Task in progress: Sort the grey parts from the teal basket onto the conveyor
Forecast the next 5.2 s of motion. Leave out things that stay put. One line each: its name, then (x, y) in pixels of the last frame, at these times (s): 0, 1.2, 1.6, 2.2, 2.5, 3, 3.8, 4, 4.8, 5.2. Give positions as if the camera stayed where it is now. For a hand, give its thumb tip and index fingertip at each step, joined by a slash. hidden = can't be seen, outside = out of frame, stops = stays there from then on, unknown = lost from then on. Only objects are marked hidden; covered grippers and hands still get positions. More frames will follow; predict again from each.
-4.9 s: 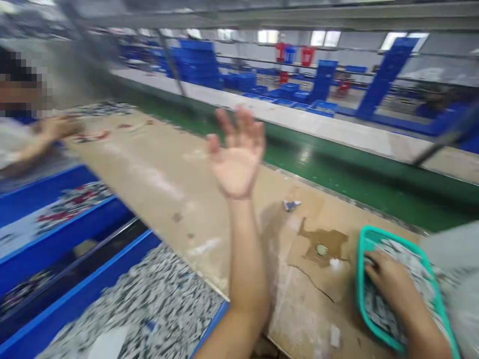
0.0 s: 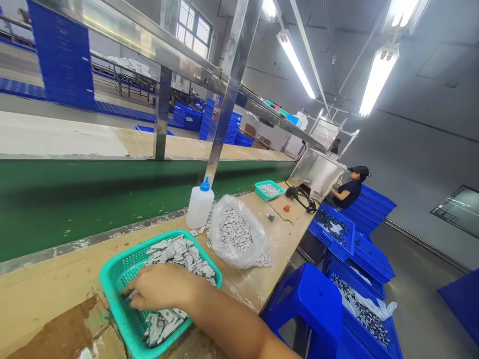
right hand: (130, 304)/(123, 299) (130, 304)/(122, 299) (128, 297)/(117, 293) (133, 299)/(123, 306) (133, 300)/(117, 305) (135, 301)/(117, 310) (141, 297)/(120, 303) stops

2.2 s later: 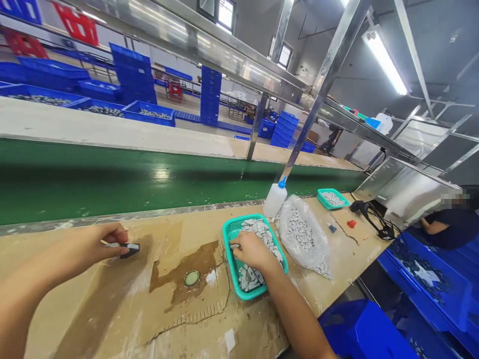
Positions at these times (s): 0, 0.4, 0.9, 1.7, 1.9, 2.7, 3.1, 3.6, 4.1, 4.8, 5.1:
small dark blue and grey plastic part: hidden (123, 254) (125, 248) (129, 246) (129, 259) (132, 262) (124, 257) (116, 249) (117, 245) (110, 225) (107, 223)

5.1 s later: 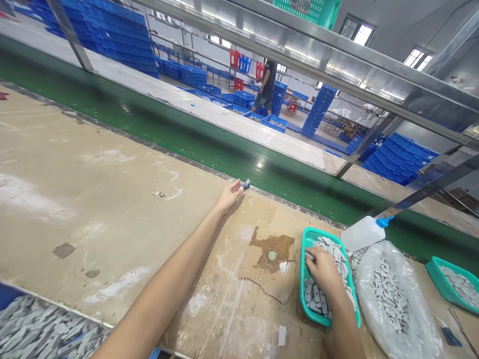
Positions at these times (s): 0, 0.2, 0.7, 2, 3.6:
small dark blue and grey plastic part: (245, 185) (245, 185) (247, 187) (240, 178) (222, 169)

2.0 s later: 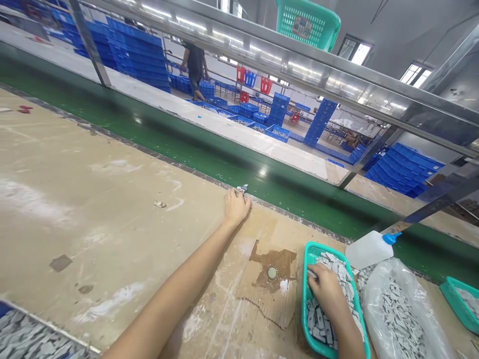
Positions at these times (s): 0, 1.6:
small dark blue and grey plastic part: (242, 188) (224, 179)

